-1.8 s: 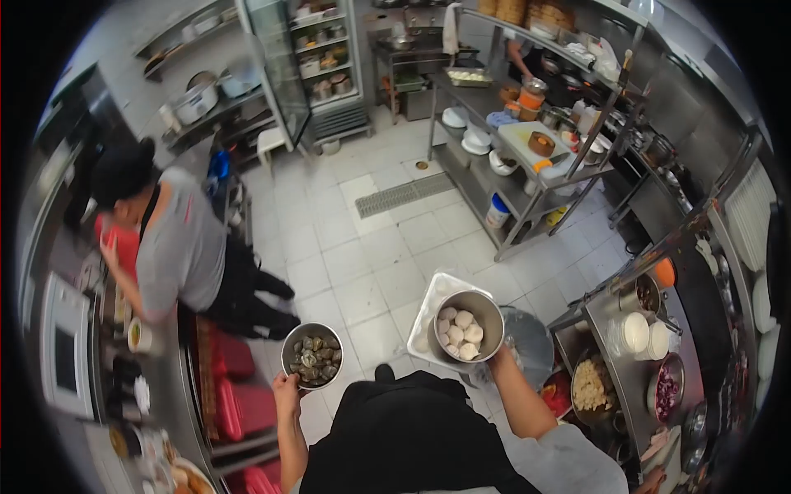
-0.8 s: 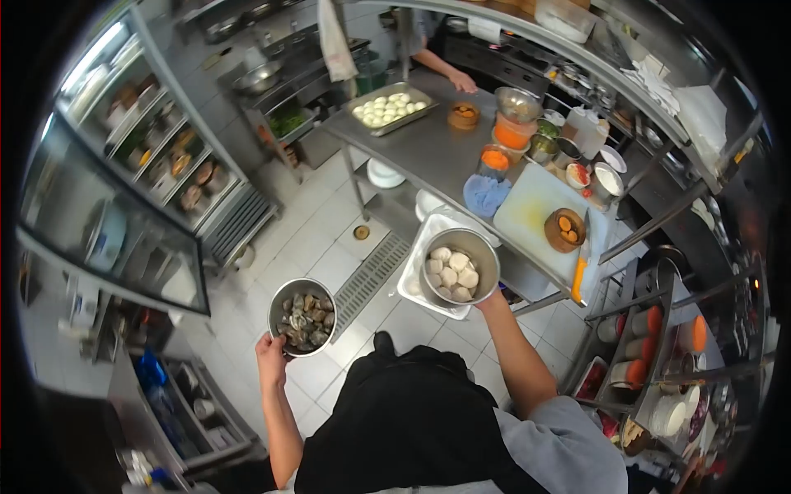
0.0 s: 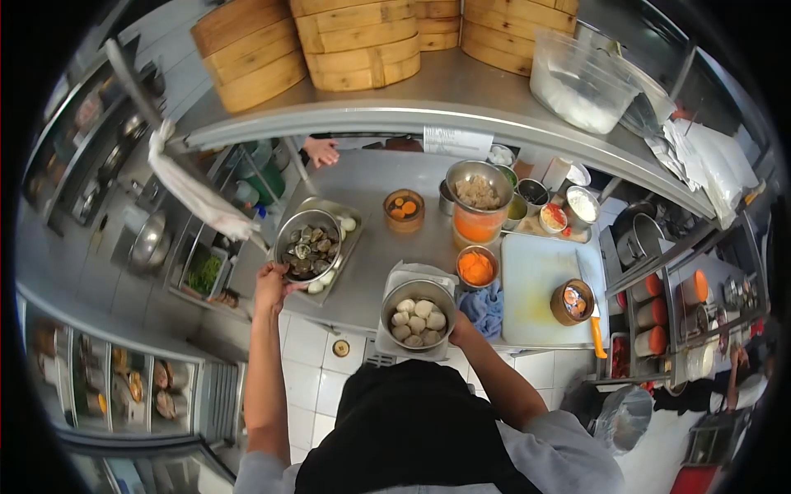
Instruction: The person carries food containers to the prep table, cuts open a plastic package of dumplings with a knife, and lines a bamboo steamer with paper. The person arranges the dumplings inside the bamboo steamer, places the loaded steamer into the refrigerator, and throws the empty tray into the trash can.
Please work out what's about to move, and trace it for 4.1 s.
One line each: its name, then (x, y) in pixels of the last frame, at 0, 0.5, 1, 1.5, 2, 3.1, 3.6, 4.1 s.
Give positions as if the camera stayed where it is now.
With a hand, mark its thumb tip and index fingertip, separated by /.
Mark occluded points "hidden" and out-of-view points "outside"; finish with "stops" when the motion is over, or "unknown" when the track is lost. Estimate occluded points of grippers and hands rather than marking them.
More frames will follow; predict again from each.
steel bowl of clams: (308, 246) (347, 181) (364, 187) (365, 185) (365, 185) hidden hidden hidden
steel pot of dumplings: (418, 315) (383, 291) (357, 274) (427, 313) (531, 312) (532, 305) stops
left hand: (284, 263)/(285, 266) (331, 184)/(332, 183) (351, 184)/(348, 184) (410, 293)/(429, 276) (509, 292)/(532, 275) (526, 316)/(523, 298) (521, 315)/(522, 300) (545, 291)/(555, 284)
right hand: (434, 300)/(418, 302) (431, 290)/(443, 297) (380, 280)/(404, 274) (450, 330)/(470, 306) (548, 328)/(566, 300) (534, 308)/(535, 299) (528, 313)/(532, 298) (580, 298)/(587, 293)

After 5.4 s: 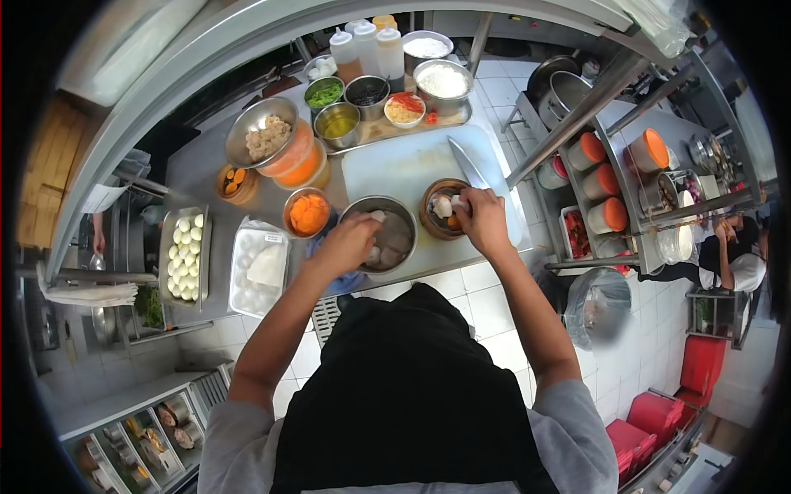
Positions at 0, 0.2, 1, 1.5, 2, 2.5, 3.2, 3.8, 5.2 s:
small bamboo steamer: (446, 207) (446, 207) (446, 207) (455, 198) (245, 212) (195, 173) hidden hidden hidden
left hand: (373, 233)/(378, 223) (393, 244)/(399, 233) (468, 224)/(470, 205) (467, 218)/(470, 187) (225, 274)/(219, 263) (236, 323)/(232, 311) (249, 203)/(245, 187) (353, 249)/(358, 237) (375, 262)/(391, 249)
right hand: (461, 204)/(467, 194) (467, 205)/(470, 195) (477, 237)/(483, 208) (470, 229)/(476, 212) (263, 229)/(256, 205) (195, 176)/(194, 164) (320, 234)/(317, 224) (398, 248)/(395, 232) (418, 245)/(409, 236)

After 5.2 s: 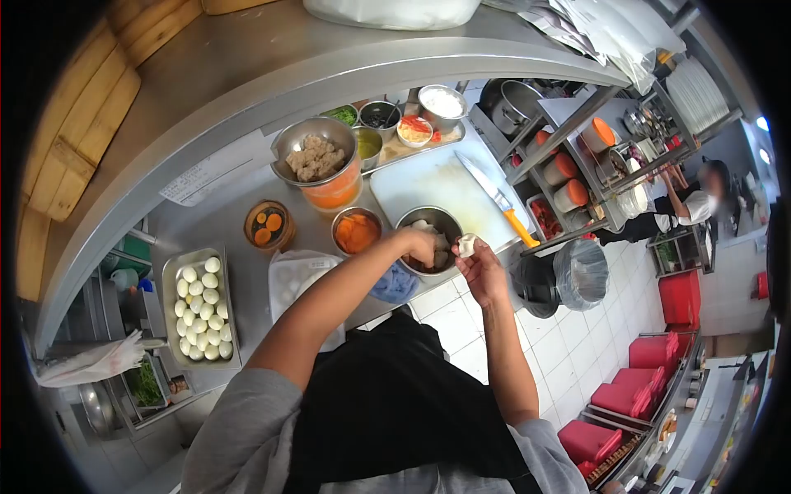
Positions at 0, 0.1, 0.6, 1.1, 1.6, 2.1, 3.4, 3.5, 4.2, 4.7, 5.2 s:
steel pot of dumplings: (429, 241) (429, 241) (429, 241) (429, 241) (429, 241) (429, 241) (429, 241) (429, 241) (387, 280) (271, 373) outside
white dumpling: (466, 245) (467, 245) (343, 250) (293, 232) (257, 219) (257, 219) (257, 219) (257, 219) (257, 219) hidden hidden
white dumpling: hidden hidden (290, 244) (271, 238) (255, 233) (255, 233) (255, 233) (255, 233) (255, 233) hidden hidden
white dumpling: hidden hidden hidden hidden hidden (410, 244) (250, 235) (250, 235) (250, 235) hidden hidden
left hand: (426, 267)/(431, 255) (428, 266)/(435, 254) (291, 245)/(295, 228) (263, 228)/(258, 224) (273, 248)/(262, 239) (279, 275)/(274, 268) (272, 300)/(261, 287) (266, 298)/(253, 283) (269, 290)/(256, 274) (157, 475)/(149, 478) outside
right hand: (479, 237)/(465, 234) (481, 236)/(468, 233) (350, 241)/(347, 233) (262, 216)/(259, 203) (401, 242)/(391, 236) (423, 245)/(419, 234) (283, 220)/(300, 213) (337, 241)/(347, 224) (414, 323)/(416, 308) (308, 379)/(290, 378) outside

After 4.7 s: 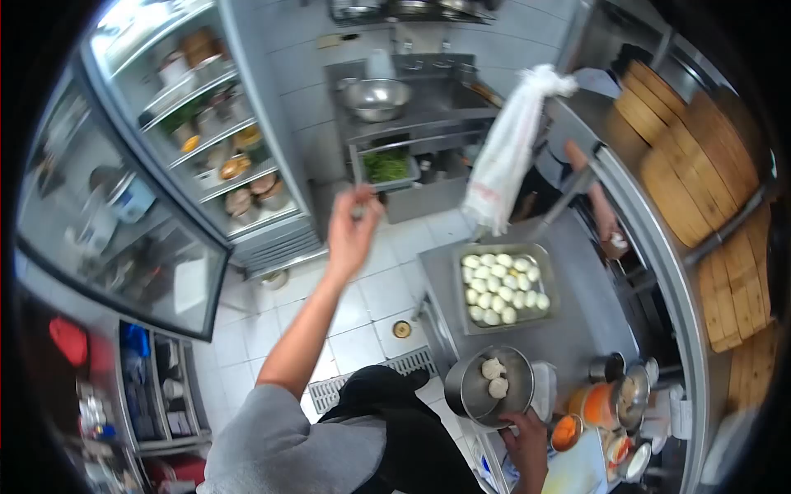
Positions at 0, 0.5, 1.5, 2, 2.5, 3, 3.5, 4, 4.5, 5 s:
steel pot of dumplings: (491, 385) (328, 245) (191, 65) (202, 59) hidden hidden hidden hidden hidden hidden
white plastic dumpling tray: (541, 390) (541, 390) (541, 390) (541, 390) (541, 390) (510, 397) (504, 397) (498, 397) (518, 397) (568, 376)
clear plastic wrapper: (541, 390) (541, 390) (541, 390) (541, 390) (541, 390) (512, 396) (507, 396) (500, 396) (520, 396) (571, 375)
orange-handled knife: outside outside outside outside outside outside outside outside outside (535, 482)
left hand: (382, 211)/(372, 191) (212, 174)/(210, 167) (216, 188)/(222, 194) (272, 346)/(270, 345) (360, 300)/(365, 303) (530, 370)/(529, 359) (524, 363)/(522, 356) (555, 375)/(551, 375) (564, 373)/(559, 374) (595, 357)/(591, 354)
right hand: (498, 427)/(504, 414) (358, 284)/(364, 267) (201, 64)/(212, 58) (207, 94)/(210, 79) (469, 369)/(471, 362) (546, 372)/(551, 366) (540, 386)/(540, 385) (567, 492)/(576, 493) outside outside/(537, 493)

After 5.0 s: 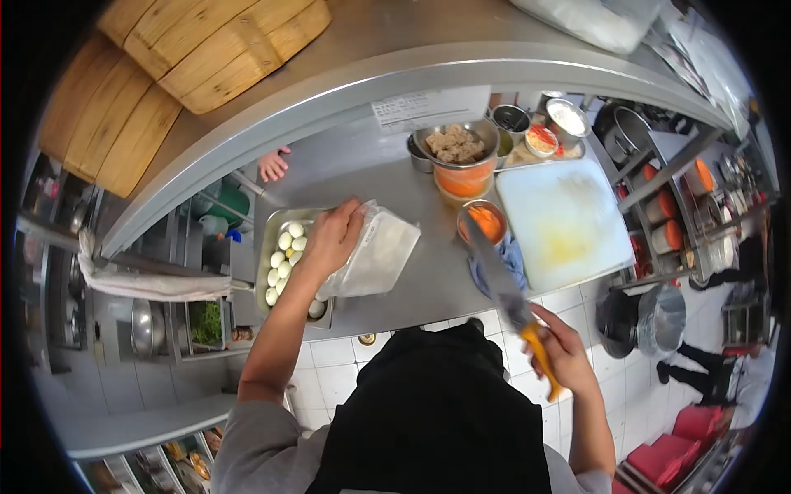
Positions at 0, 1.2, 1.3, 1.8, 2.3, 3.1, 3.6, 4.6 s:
white plastic dumpling tray: (371, 252) (395, 261) (403, 263) (416, 267) (416, 267) (410, 287) (397, 277) (386, 267)
clear plastic wrapper: (370, 249) (390, 261) (389, 261) (377, 250) (404, 268) (402, 291) (612, 354) hidden
orange-handled knife: (513, 306) (429, 319) (434, 327) (484, 344) (582, 232) (580, 224) stops
round perforated paper liner: hidden hidden hidden hidden (402, 269) (402, 269) (403, 272) (411, 252)
left hand: (359, 208)/(355, 212) (391, 205)/(381, 211) (388, 200)/(378, 208) (353, 174)/(360, 186) (354, 263)/(361, 262) (368, 286)/(367, 287) (351, 270)/(353, 261) (350, 276)/(346, 270)
right hand: (546, 326)/(533, 303) (451, 333)/(436, 305) (461, 337)/(443, 309) (527, 354)/(503, 328) (585, 261)/(588, 241) (457, 309)/(458, 312) (649, 390)/(642, 384) (668, 305)/(662, 299)

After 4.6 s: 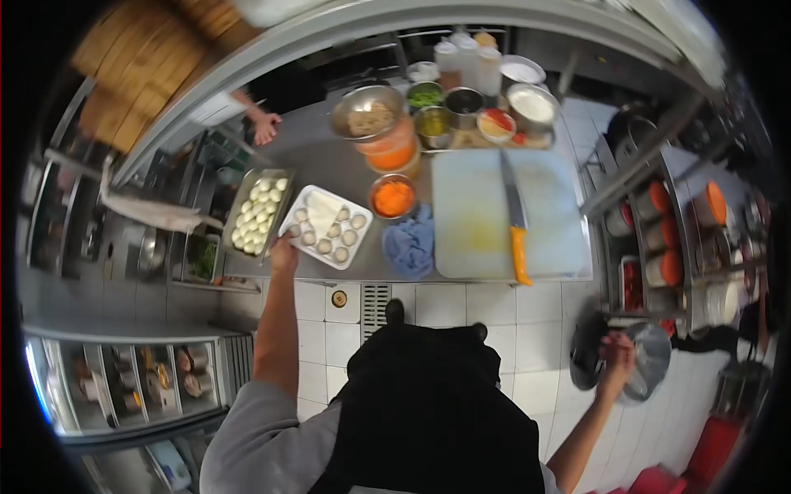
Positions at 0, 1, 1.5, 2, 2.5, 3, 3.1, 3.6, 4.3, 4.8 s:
white plastic dumpling tray: (325, 226) (298, 232) stops
large slatted bamboo steamer: hidden hidden hidden (163, 45) (246, 215) (326, 154) (335, 157) (318, 181) (310, 178) (310, 178)
round perforated paper liner: (321, 211) (338, 215) (338, 215) (338, 215) (338, 215) (337, 216) (338, 218) (339, 251) (308, 201) (327, 181)
folded white paper liner: hidden hidden hidden hidden hidden hidden hidden hidden (295, 210) (275, 177)
left hand: (288, 227)/(287, 222) (276, 216)/(281, 201) unknown
right hand: (621, 342)/(617, 334) (346, 223)/(346, 201) unknown

